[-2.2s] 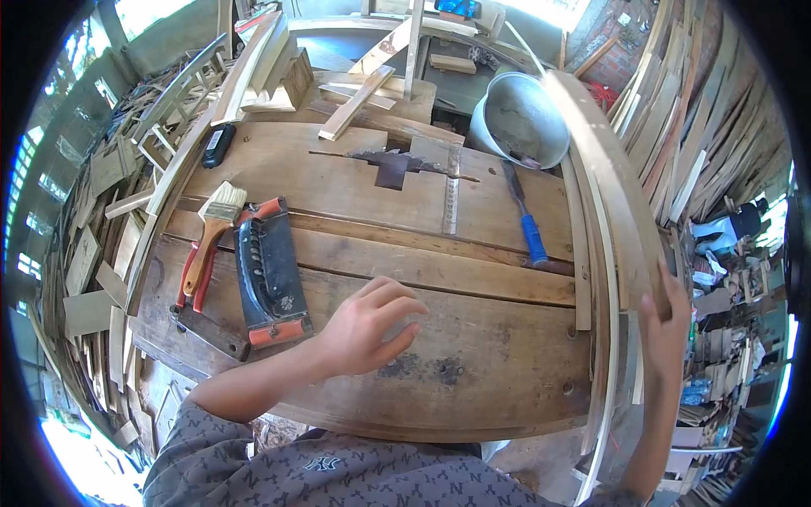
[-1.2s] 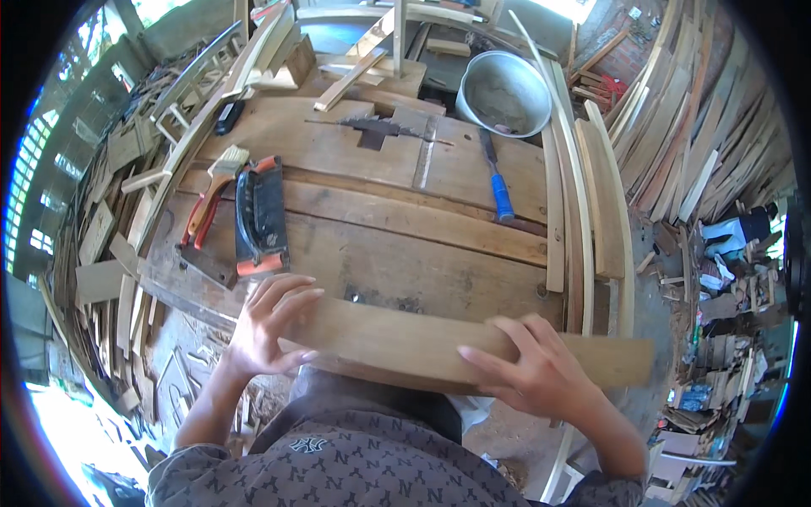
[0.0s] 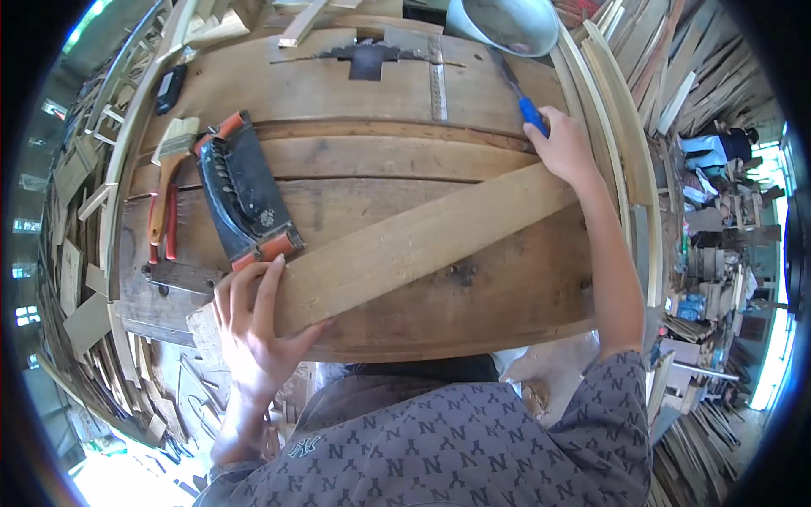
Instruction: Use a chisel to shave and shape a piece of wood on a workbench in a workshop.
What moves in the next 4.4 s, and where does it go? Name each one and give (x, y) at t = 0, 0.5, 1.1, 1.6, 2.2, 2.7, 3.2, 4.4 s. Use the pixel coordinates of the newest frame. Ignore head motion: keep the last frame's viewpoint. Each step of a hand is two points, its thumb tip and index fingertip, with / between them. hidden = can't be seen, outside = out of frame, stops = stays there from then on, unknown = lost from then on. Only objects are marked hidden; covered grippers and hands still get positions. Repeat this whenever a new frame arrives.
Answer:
flat light wooden plank: (399, 250) (414, 244) (459, 222) (461, 227) (468, 225) (466, 225) (464, 206) (467, 199)
blue-handled chisel: (520, 94) (605, 211) (506, 282) (516, 250) (540, 250) (516, 254) (500, 226) (530, 214)
left hand: (315, 327)/(278, 263) (368, 312)/(354, 250) (433, 268)/(460, 188) (426, 276)/(447, 189) (422, 276)/(447, 189) (419, 275)/(445, 191) (409, 264)/(431, 186) (412, 260)/(430, 187)
right hand: (530, 123)/(538, 117) (638, 246)/(653, 233) (439, 346)/(476, 350) (429, 313)/(467, 326) (461, 291)/(501, 307) (458, 295)/(474, 296) (439, 263)/(456, 261) (471, 249)/(483, 241)

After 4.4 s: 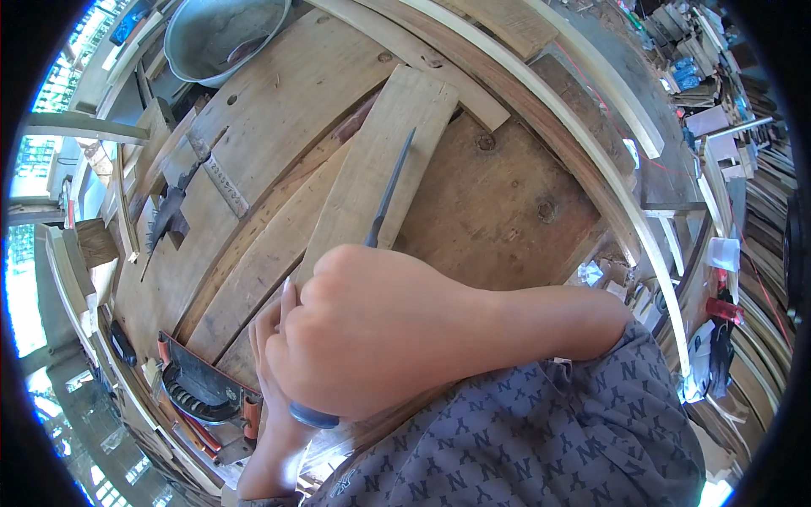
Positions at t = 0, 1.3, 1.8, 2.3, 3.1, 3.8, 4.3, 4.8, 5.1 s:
flat light wooden plank: (336, 241) (347, 213) (338, 245) (332, 247) (337, 244) (333, 236) (322, 226) (335, 291) (333, 289)
blue-handled chisel: (373, 238) (356, 231) (366, 250) (355, 258) (360, 256) (401, 206) (390, 186) (400, 219) (395, 247)
left hand: (335, 347)/(286, 283) (361, 357)/(323, 304) (350, 358)/(287, 289) (346, 356)/(286, 290) (339, 348)/(286, 283) (341, 354)/(284, 283) (341, 345)/(280, 276) (359, 346)/(291, 279) (359, 342)/(288, 275)
right hand: (321, 367)/(329, 343) (318, 379)/(319, 345) (327, 353)/(335, 337) (317, 356)/(324, 342) (312, 365)/(319, 346) (351, 303)/(378, 275) (334, 287)/(361, 250) (356, 329)/(397, 297) (354, 323)/(404, 310)

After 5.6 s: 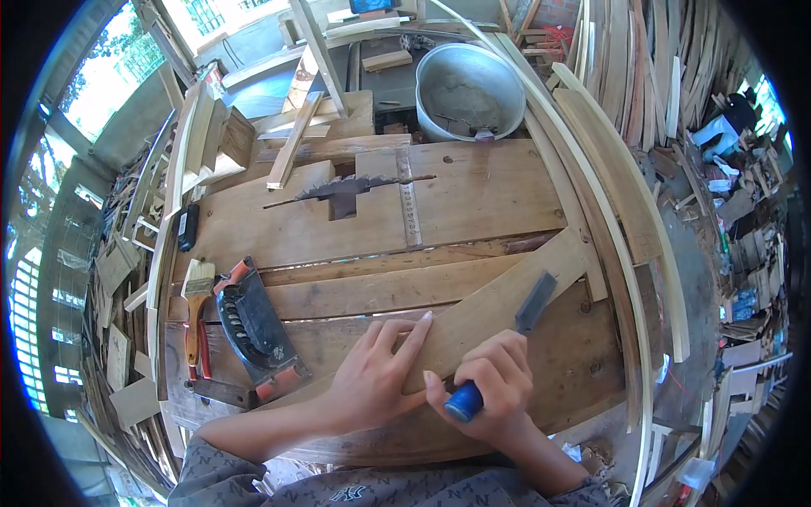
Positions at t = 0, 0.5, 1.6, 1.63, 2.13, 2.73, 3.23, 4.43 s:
flat light wooden plank: (444, 342) (440, 347) (436, 349) (435, 350) (427, 351) stops
blue-handled chisel: (509, 342) (535, 312) (516, 311) (526, 303) (515, 307) (519, 302) (519, 299) (515, 311)
left hand: (431, 388)/(427, 315) (435, 388)/(429, 314) (436, 388)/(428, 312) (436, 388)/(427, 311) (441, 397)/(412, 291) stops
right hand: (442, 366)/(473, 377) (462, 336)/(495, 346) (439, 342)/(473, 350) (448, 334)/(481, 341) (435, 340)/(469, 341) (434, 337)/(475, 333) (449, 322)/(478, 326) (458, 326)/(484, 330)

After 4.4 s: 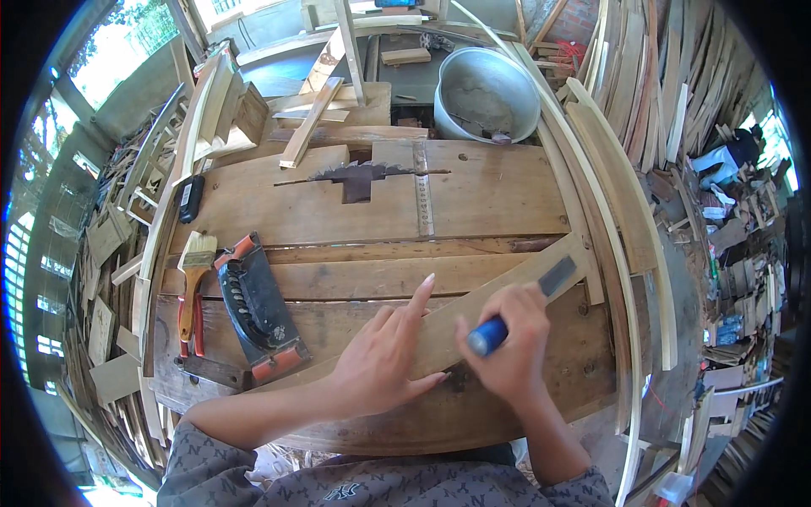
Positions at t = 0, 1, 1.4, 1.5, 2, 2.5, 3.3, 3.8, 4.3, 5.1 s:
flat light wooden plank: (435, 342) (438, 343) (438, 345) (435, 343) (437, 337) (445, 335) (455, 348) (430, 344) stops
blue-handled chisel: (525, 305) (536, 295) (541, 291) (526, 304) (509, 319) (493, 318) (461, 332) (379, 350) (383, 356) (363, 371)
left hand: (440, 380)/(423, 276) (442, 376)/(433, 281) (442, 376)/(432, 282) (440, 376)/(432, 281) (441, 375)/(433, 281) (438, 387)/(446, 287) (436, 378)/(444, 301) (343, 397)/(367, 357) (324, 398)/(366, 371) (328, 406)/(351, 364)
right hand: (468, 317)/(495, 322) (468, 315)/(495, 318) (465, 309)/(496, 312) (452, 321)/(484, 325) (438, 340)/(473, 341) (420, 351)/(442, 348) (423, 404)/(443, 358) (505, 241)/(517, 243) (500, 245)/(510, 251) (499, 247)/(509, 250)

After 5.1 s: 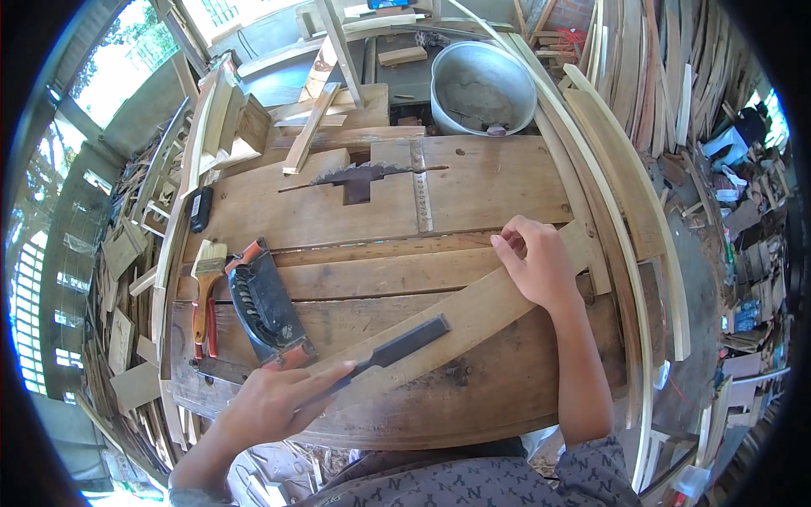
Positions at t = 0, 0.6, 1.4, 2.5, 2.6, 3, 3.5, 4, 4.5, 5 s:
flat light wooden plank: (428, 340) (422, 339) (423, 338) (412, 345) stops
blue-handled chisel: (364, 365) (392, 361) (386, 360) (383, 372) (398, 372) (395, 371) (400, 364) (402, 365) (389, 362) (404, 368)
left hand: (332, 400)/(351, 358) (357, 393)/(381, 354) (353, 394)/(378, 356) (354, 408)/(372, 369) (365, 408)/(382, 369) (359, 409)/(372, 371) (356, 400)/(376, 362) (366, 402)/(381, 367) (357, 396)/(372, 363) (364, 400)/(377, 367)

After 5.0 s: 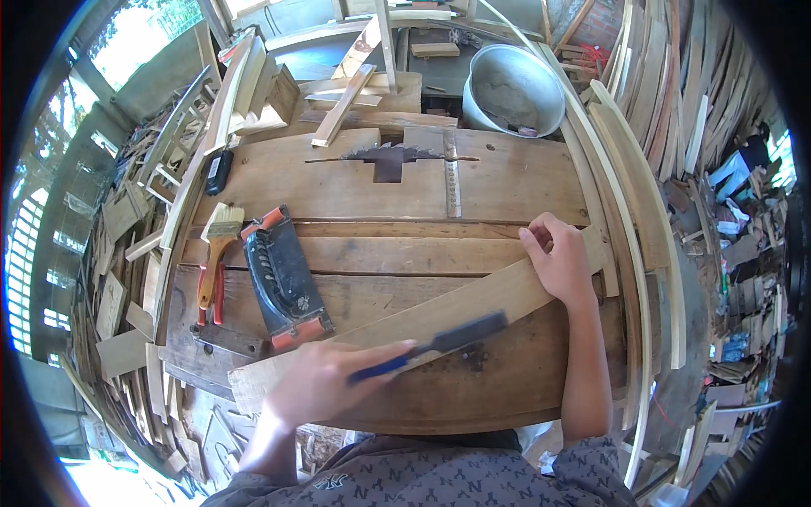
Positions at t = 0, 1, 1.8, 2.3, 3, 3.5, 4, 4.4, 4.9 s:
flat light wooden plank: (428, 326) (426, 328) (478, 314) (443, 323) (434, 330) (432, 329) (435, 326) (432, 327) (423, 334)
blue-handled chisel: (423, 349) (369, 344) (504, 347) (530, 312) (528, 313) (540, 309) (504, 318) (512, 309) (498, 308)
left hand: (378, 379)/(396, 345) (338, 382)/(355, 345) (443, 374)/(449, 318) (406, 368)/(390, 282) (415, 375)/(401, 288) (415, 374)/(407, 288) (428, 380)/(412, 286) (431, 382)/(406, 283) (382, 381)/(359, 299)
right hand: (522, 230)/(532, 235) (523, 227)/(533, 232) (468, 370)/(487, 347) (578, 305)/(559, 283) (606, 255)/(584, 285) (599, 257)/(583, 282) (571, 260)/(556, 286) (576, 260)/(565, 280) (559, 259)/(547, 274)

